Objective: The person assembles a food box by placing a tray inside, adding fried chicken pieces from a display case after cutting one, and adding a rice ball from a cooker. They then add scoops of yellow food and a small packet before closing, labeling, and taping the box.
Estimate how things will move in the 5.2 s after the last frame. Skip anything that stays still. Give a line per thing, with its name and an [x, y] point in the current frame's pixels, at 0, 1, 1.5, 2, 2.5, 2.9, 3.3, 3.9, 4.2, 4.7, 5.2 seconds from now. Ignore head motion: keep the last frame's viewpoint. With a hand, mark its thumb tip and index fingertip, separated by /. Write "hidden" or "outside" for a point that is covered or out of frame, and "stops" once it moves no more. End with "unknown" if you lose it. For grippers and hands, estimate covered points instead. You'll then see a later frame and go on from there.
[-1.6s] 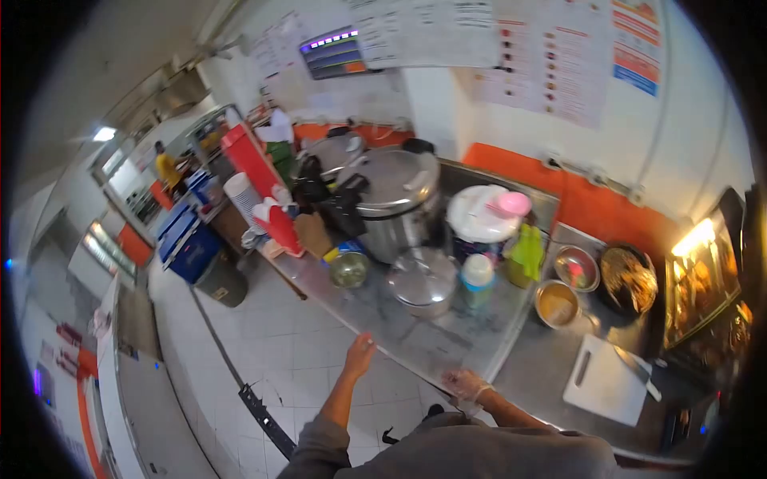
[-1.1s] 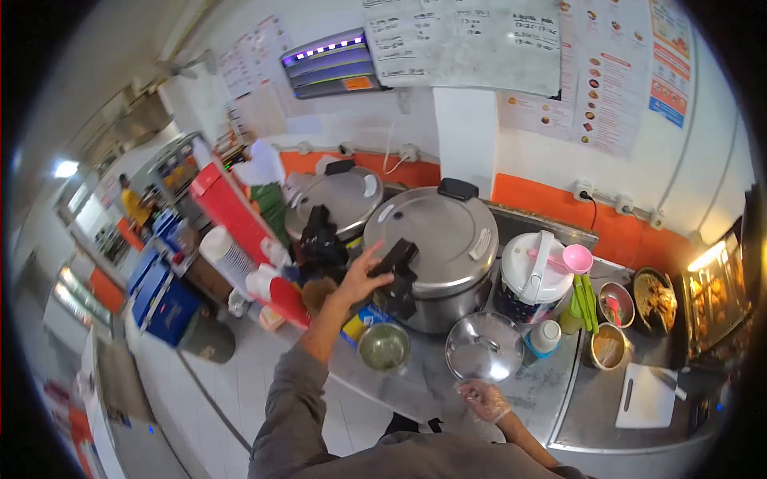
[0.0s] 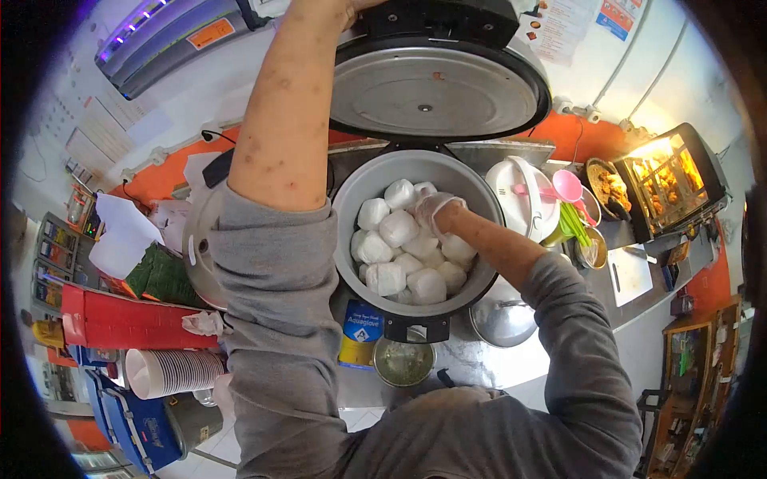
steel rice cooker lid: [431, 86] [447, 219] [447, 219] [447, 219] [447, 219] hidden hidden hidden hidden hidden hidden
white wrapped rice ball: [429, 212] [581, 369] [636, 324] [638, 281] [696, 258] stops
orange-lidded food box with black tray: hidden [671, 269] [671, 269] [671, 269] [670, 266] [693, 264] [700, 261] [698, 254] stops
dark mesh food cover: hidden [692, 223] [692, 223] [692, 223] [692, 223] [692, 223] [692, 223] [693, 214] [707, 211] [711, 200] [709, 198]
left hand: outside [633, 347]/[634, 336] [672, 293]/[672, 289] [673, 286]/[668, 286] [664, 281]/[660, 277] [691, 272]/[690, 270] [695, 260]/[694, 256] [688, 234]/[686, 233] [703, 221]/[703, 221] [709, 202]/[709, 203] [706, 202]/[707, 202]
right hand: [440, 233]/[417, 212] [636, 404]/[639, 377] [679, 328]/[675, 327] [673, 278]/[674, 273] [679, 270]/[677, 268] [696, 270]/[694, 270] [704, 270]/[703, 271] [712, 247]/[711, 247] [717, 243]/[716, 243] [685, 226]/[684, 225] [692, 227]/[692, 227]

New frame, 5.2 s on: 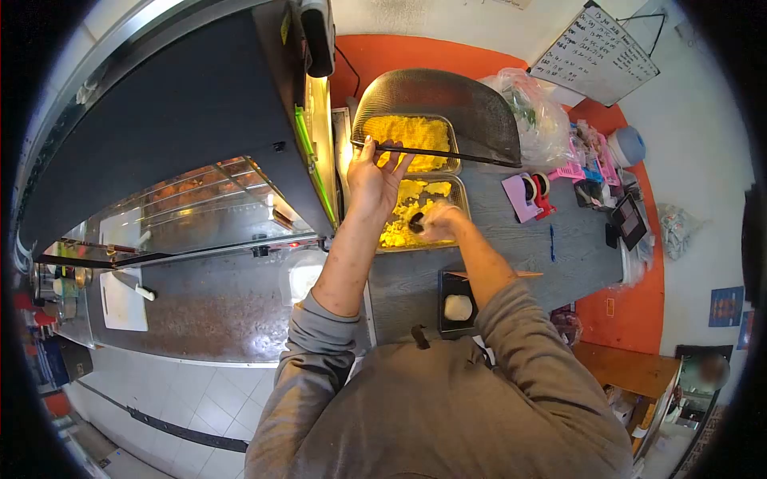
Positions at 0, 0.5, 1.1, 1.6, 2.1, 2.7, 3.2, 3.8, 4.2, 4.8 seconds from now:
dark mesh food cover: [437, 119] [435, 120] [443, 115] [440, 119] [440, 122] [437, 136] [435, 140] [432, 160] [414, 181] [410, 183]
black serving scoop: [417, 223] [405, 212] [391, 201] [428, 200] [416, 214] [488, 308] [494, 307] [392, 227] [412, 215] [412, 215]
portion of yellow scrambled egg: hidden hidden hidden hidden [417, 218] [486, 307] stops
left hand: [366, 140]/[381, 141] [364, 144]/[378, 143] [366, 140]/[381, 138] [368, 144]/[381, 142] [366, 147]/[379, 149] [363, 160]/[377, 161] [361, 168]/[374, 166] [366, 207]/[379, 204] [356, 248]/[367, 246] [371, 249]/[373, 238]
right hand: [420, 224]/[427, 224] [405, 202]/[410, 177] [388, 216]/[400, 210] [431, 210]/[442, 203] [412, 226]/[420, 224] [481, 332]/[484, 322] [499, 323]/[509, 306] [404, 251]/[406, 245] [500, 253]/[488, 245] [551, 119]/[549, 115]

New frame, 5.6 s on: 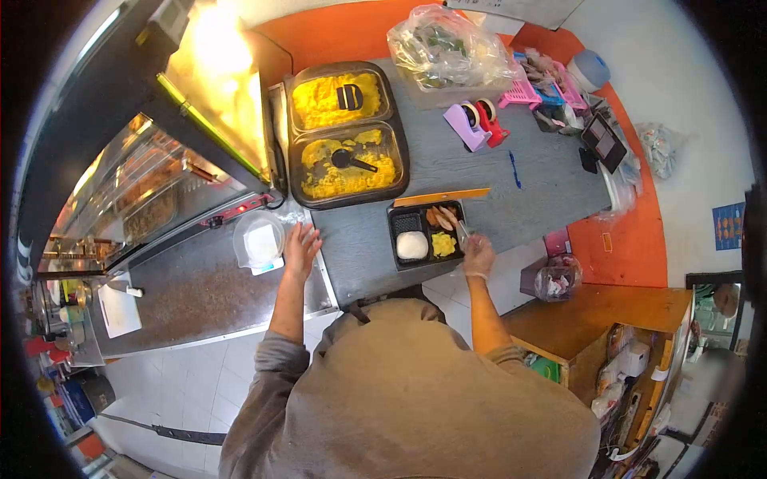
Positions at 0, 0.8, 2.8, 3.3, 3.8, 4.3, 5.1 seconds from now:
left hand: [296, 224]/[301, 222] [92, 258]/[94, 258] [291, 281]/[291, 269] [633, 212]/[630, 204] [640, 186]/[639, 175] [634, 159]/[633, 154] [645, 185]/[645, 184]
right hand: [472, 238]/[475, 238] [473, 237]/[476, 239] [518, 306]/[519, 303] [575, 309]/[571, 310] [604, 289]/[601, 292] [593, 299]/[593, 299] [600, 295]/[597, 294]

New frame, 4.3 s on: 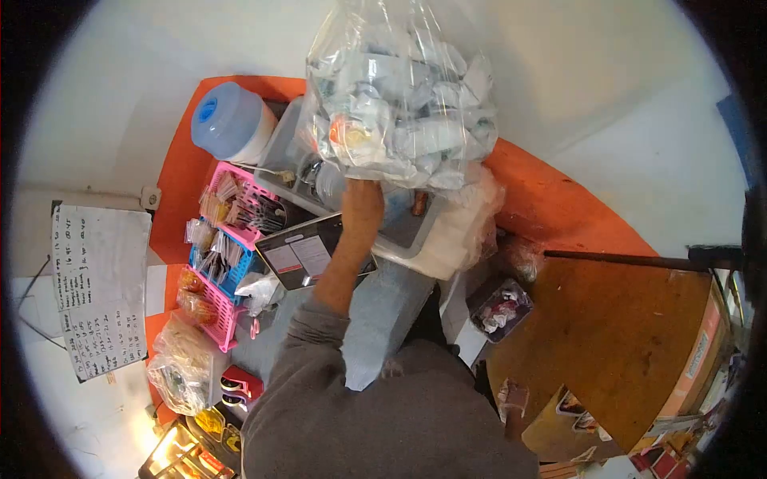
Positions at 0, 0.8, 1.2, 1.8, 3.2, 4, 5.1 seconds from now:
small orange and green sauce packet: hidden hidden [345, 406] [287, 457] hidden [285, 452] [285, 452]
golden fried nugget: hidden hidden hidden outside outside [279, 467] [279, 467]
golden fried nugget: hidden hidden hidden outside outside [276, 464] [276, 464]
left hand: [384, 185]/[376, 177] [430, 256]/[434, 244] [343, 438]/[339, 432] [287, 477]/[282, 477] outside outside outside
right hand: [507, 384]/[507, 381] [531, 350]/[528, 346] [474, 357]/[472, 356] [358, 435]/[357, 433] outside outside outside

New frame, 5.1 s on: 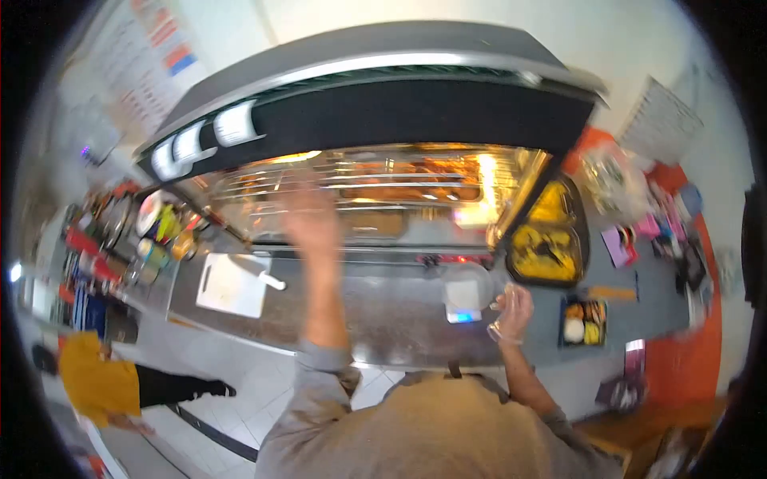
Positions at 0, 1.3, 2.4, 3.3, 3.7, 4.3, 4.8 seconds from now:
white paper order slip: [164, 158] [503, 320] [489, 327] [471, 324] [491, 327] [500, 331] [493, 338]
left hand: [320, 193]/[306, 183] [525, 313]/[512, 303] [497, 328]/[492, 319] [471, 322]/[473, 314] [491, 323]/[494, 316] [503, 328]/[505, 321] [498, 336]/[499, 329]
right hand: [509, 290]/[509, 288] [580, 306]/[573, 308] [573, 310]/[574, 303] [571, 309]/[571, 303] [572, 311]/[573, 303] stops

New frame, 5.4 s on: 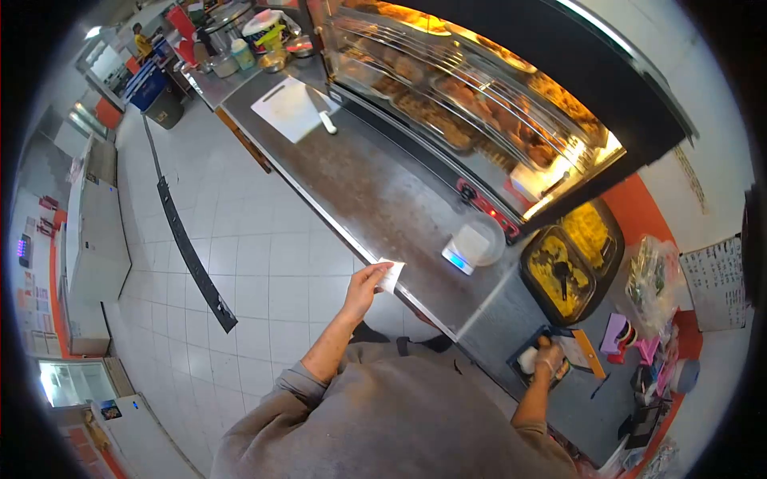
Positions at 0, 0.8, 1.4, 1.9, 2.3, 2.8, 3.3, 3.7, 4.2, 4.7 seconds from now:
golden fried nugget: [544, 342] [325, 147] [298, 108] [298, 108] [298, 108] [298, 108] [298, 108] [298, 106] [287, 91] [307, 107]
white paper order slip: [389, 275] [230, 207] [230, 168] [237, 150] stops
white-handled kitchen knife: [321, 110] [321, 110] [314, 97] [312, 95] [311, 99] [306, 97] [305, 97] [317, 98] [302, 84] [314, 124]
left hand: [382, 269]/[392, 267] [222, 205]/[231, 203] [223, 165]/[230, 169] [233, 146]/[240, 149] [236, 145]/[242, 149] [237, 147]/[243, 150] [239, 146]/[245, 150] [237, 144]/[244, 148] stops
right hand: [548, 346]/[551, 343] [320, 148]/[327, 141] [310, 104]/[310, 100] [305, 83]/[315, 86] [302, 86]/[312, 88] [302, 84]/[306, 86] [300, 89]/[303, 87] [319, 83]/[324, 86] [302, 74]/[305, 76] [306, 117]/[310, 127]

